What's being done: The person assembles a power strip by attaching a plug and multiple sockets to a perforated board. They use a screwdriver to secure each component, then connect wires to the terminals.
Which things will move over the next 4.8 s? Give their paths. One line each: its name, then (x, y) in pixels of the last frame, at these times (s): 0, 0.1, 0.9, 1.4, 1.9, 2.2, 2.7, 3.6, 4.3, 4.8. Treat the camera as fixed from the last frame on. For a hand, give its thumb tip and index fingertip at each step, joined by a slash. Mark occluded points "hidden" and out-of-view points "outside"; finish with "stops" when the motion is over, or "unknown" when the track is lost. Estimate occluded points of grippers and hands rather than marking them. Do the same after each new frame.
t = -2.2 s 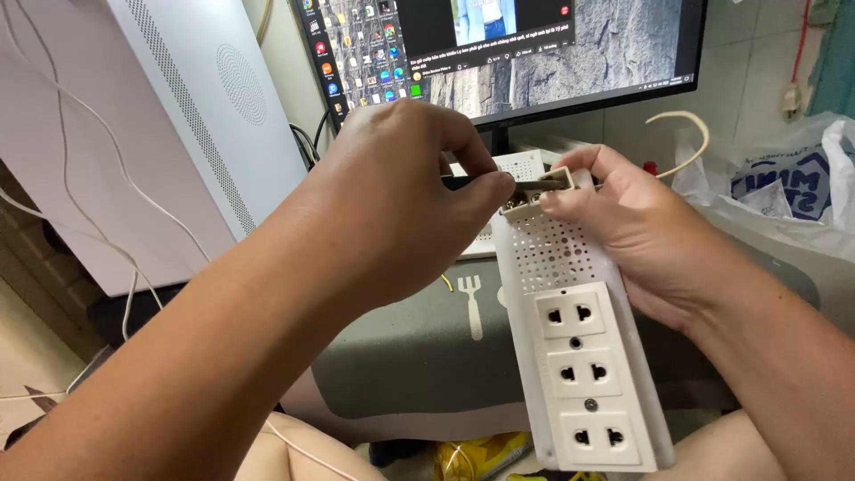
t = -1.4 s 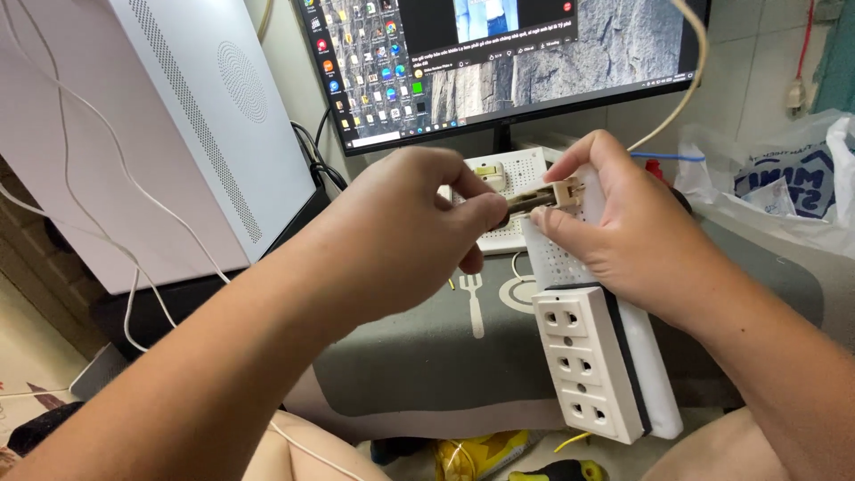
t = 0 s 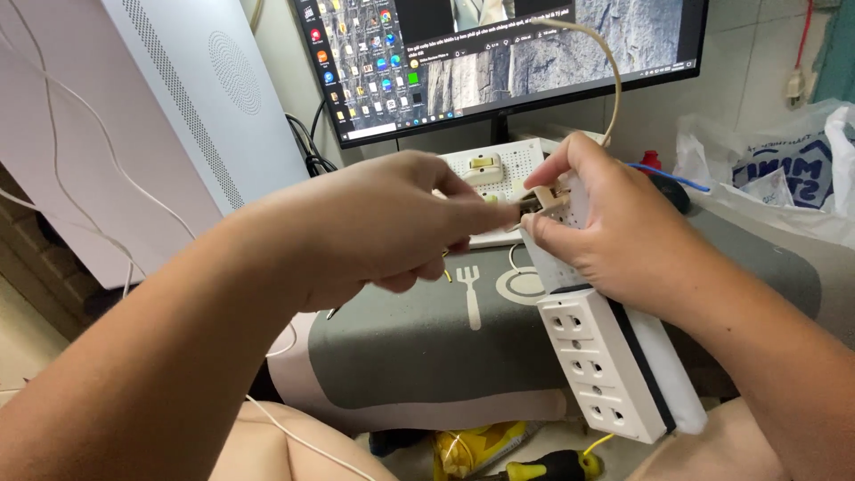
white perforated board with triple socket: (608, 310) (610, 310) (611, 298) (538, 290) (439, 241) (433, 255) (483, 203) (511, 131) (534, 127) (533, 99)
black screwdriver: (510, 210) (475, 222) (439, 267) (424, 276) (405, 289) stops
left hand: (529, 207)/(476, 238) (492, 195)/(485, 244) (455, 278)/(454, 268) (508, 237)/(522, 228) (422, 207)/(455, 203) (460, 220)/(490, 228) (465, 46)/(442, 76) (531, 191)/(523, 206) (549, 171)/(535, 182) (556, 151)/(529, 158)
right hand: (529, 222)/(537, 198) (531, 223)/(538, 196) (589, 177)/(604, 155) (569, 174)/(591, 163) (601, 186)/(539, 165) (594, 111)/(521, 206) (558, 171)/(527, 201) (598, 131)/(555, 151) (607, 121)/(591, 124) (622, 88)/(597, 80)

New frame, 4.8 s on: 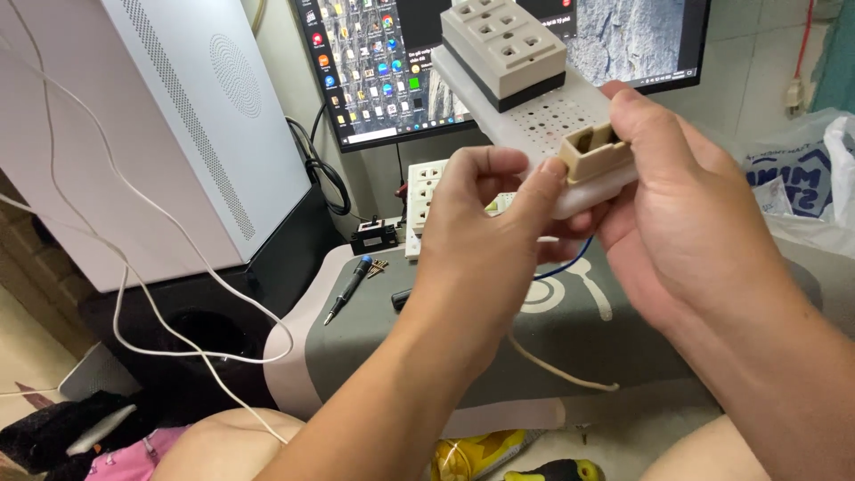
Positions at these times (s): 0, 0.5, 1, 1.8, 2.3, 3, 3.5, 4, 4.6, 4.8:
white perforated board with triple socket: (532, 107) (533, 102) (534, 116) (522, 128) (536, 141) (530, 124) (508, 139) (491, 160) (452, 173) (453, 167)
left hand: (555, 160)/(527, 166) (555, 169)/(522, 161) (549, 178)/(548, 181) (535, 198)/(525, 204) (556, 192)/(546, 199) (535, 179)/(541, 191) (541, 182)/(482, 156) (547, 196)/(477, 183) (499, 189)/(497, 186) (507, 190)/(500, 187)
right hand: (621, 97)/(596, 89) (619, 102)/(595, 101) (614, 124)/(605, 126) (590, 135)/(580, 143) (605, 141)/(597, 155) (607, 122)/(593, 126) (595, 122)/(585, 144) (577, 138)/(572, 166) (543, 191)/(531, 141) (554, 205)/(536, 130)

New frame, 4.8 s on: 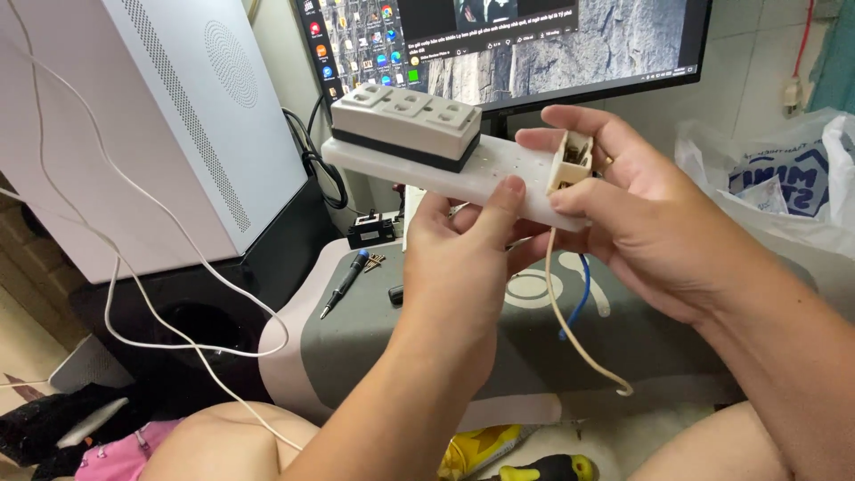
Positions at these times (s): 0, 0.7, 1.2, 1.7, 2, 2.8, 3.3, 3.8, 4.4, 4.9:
white perforated board with triple socket: (457, 158) (551, 162) (561, 221) (544, 239) (545, 238) (522, 239) (520, 241) (521, 240) (521, 242) (553, 227)
black screwdriver: (397, 295) (397, 295) (397, 257) (505, 201) (513, 197) (534, 165) (528, 137) (526, 149) (516, 159) (403, 167)
left hand: (511, 181)/(504, 179) (514, 262)/(515, 270) (376, 271)/(375, 274) (528, 186)/(490, 202) (538, 189)/(500, 201) (536, 144)/(534, 135) (559, 114)/(541, 74) (530, 106)/(537, 87) (522, 116)/(539, 70) (417, 156)/(461, 170)
right hand: (559, 197)/(542, 121) (642, 184)/(627, 122) (631, 212)/(610, 161) (607, 235)/(562, 195) (604, 232)/(561, 196) (593, 237)/(548, 194) (584, 239)/(542, 197) (593, 243)/(550, 202) (586, 242)/(546, 198) (618, 208)/(608, 146)

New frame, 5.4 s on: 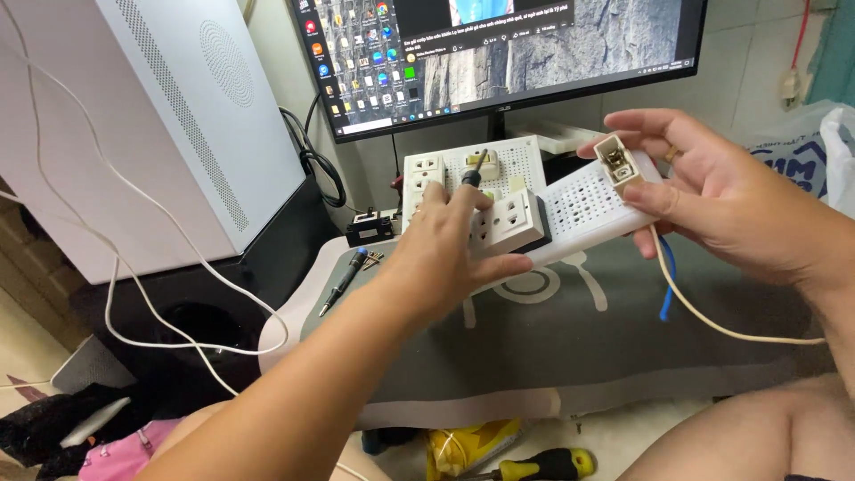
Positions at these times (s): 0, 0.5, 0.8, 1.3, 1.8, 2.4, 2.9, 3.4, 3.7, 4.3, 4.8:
white perforated board with triple socket: (550, 218) (556, 195) (596, 217) (592, 297) (602, 282) (603, 286) (612, 280) (620, 285) (631, 283) (627, 293) (623, 293)
black screwdriver: (469, 183) (468, 173) (491, 200) (499, 88) (462, 110) (508, 145) (499, 189) (485, 211) (505, 203) (492, 229) (466, 217)
left hand: (525, 264)/(484, 212) (557, 223)/(490, 212) (620, 245)/(525, 240) (552, 152)/(530, 137) (475, 113)/(499, 108) (506, 133)/(508, 167) (501, 172)/(494, 210) (489, 184)/(496, 232) (502, 197)/(508, 210) (512, 202)/(531, 245) (472, 213)/(470, 256)
right hand: (626, 188)/(603, 128) (630, 148)/(668, 117) (710, 85)/(585, 117) (583, 127)/(520, 153) (606, 135)/(540, 159) (606, 135)/(531, 160) (589, 141)/(533, 192) (577, 155)/(541, 184) (578, 153)/(541, 193) (561, 163)/(538, 192) (612, 143)/(548, 215)

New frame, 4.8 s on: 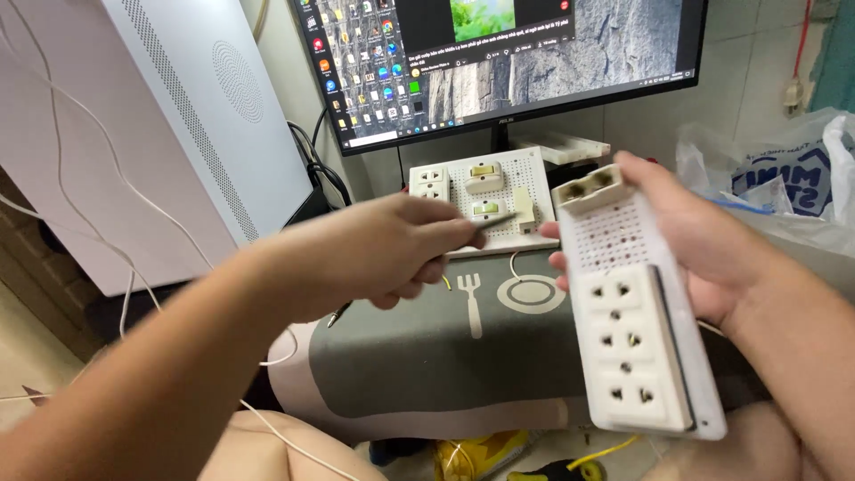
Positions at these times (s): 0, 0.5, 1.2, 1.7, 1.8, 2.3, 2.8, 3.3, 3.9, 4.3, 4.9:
white perforated board with triple socket: (628, 305) (628, 301) (613, 316) (625, 315) (641, 302) (657, 283) (680, 274) (760, 271) (745, 284) (705, 283) (629, 301)
black screwdriver: (470, 230) (457, 281) (434, 285) (417, 289) stops
white perforated board with switches and socket: (484, 198) (484, 198) (484, 198) (484, 198) (484, 198) (477, 205) (467, 161) (536, 162) (583, 230) (524, 239) (524, 239)
beige fuse cover: hidden hidden hidden hidden hidden hidden (420, 251) (420, 251) (420, 251) (427, 249) (437, 245)
left hand: (475, 228)/(474, 269) (461, 274)/(464, 267) (582, 214)/(553, 209) (577, 230)/(557, 209) (556, 239)/(530, 213) (446, 204)/(398, 199) (430, 164)/(398, 192) (489, 164)/(473, 198) (554, 212)/(497, 219) (436, 228)/(423, 216) (443, 241)/(410, 240)
right hand: (613, 157)/(551, 227) (631, 162)/(542, 212) (625, 152)/(534, 200) (612, 154)/(539, 212) (649, 145)/(555, 217) (686, 153)/(578, 197) (720, 143)/(604, 179) (732, 108)/(632, 146) (743, 113)/(636, 162) (703, 122)/(597, 163) (628, 160)/(532, 211)

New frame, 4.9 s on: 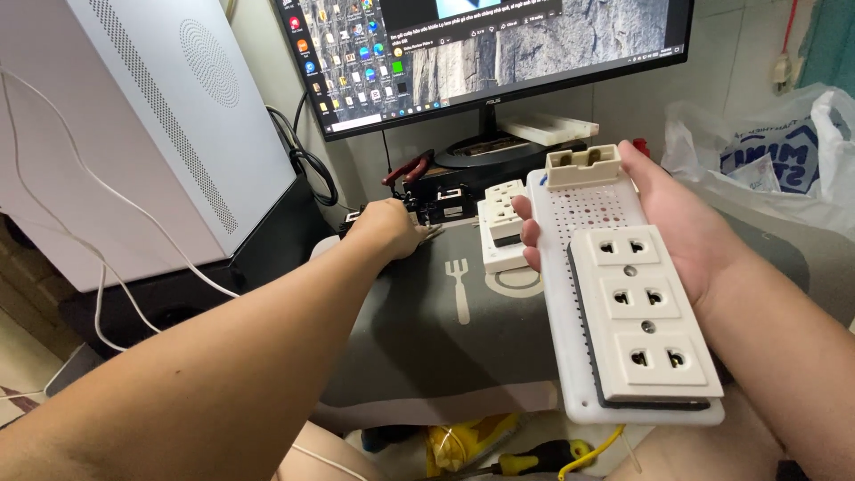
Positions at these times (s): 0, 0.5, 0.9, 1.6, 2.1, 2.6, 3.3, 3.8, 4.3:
white perforated board with triple socket: (617, 283) (613, 291) (615, 291) (593, 309) (588, 323) (614, 296) (644, 286) (649, 269) (637, 230)
white perforated board with switches and socket: (510, 224) (510, 224) (510, 224) (510, 224) (510, 224) (510, 224) (528, 220) (538, 211) (538, 211)
beige fuse cover: (425, 231) (440, 227) (438, 202) (548, 164) (553, 174) (565, 167) (616, 151) (640, 140) (675, 113)
left hand: (431, 228)/(397, 227) (450, 228)/(415, 222) (437, 206)/(429, 218) (543, 190)/(533, 186) (549, 203)/(526, 206) (468, 167)/(469, 176) (553, 220)/(487, 210) (459, 224)/(446, 212) (575, 210)/(586, 252)
right hand: (616, 138)/(519, 193) (611, 143)/(515, 201) (600, 140)/(516, 200) (554, 151)/(489, 196) (521, 185)/(496, 228) (579, 154)/(521, 205) (653, 111)/(538, 206) (663, 135)/(581, 161) (681, 116)/(629, 129)

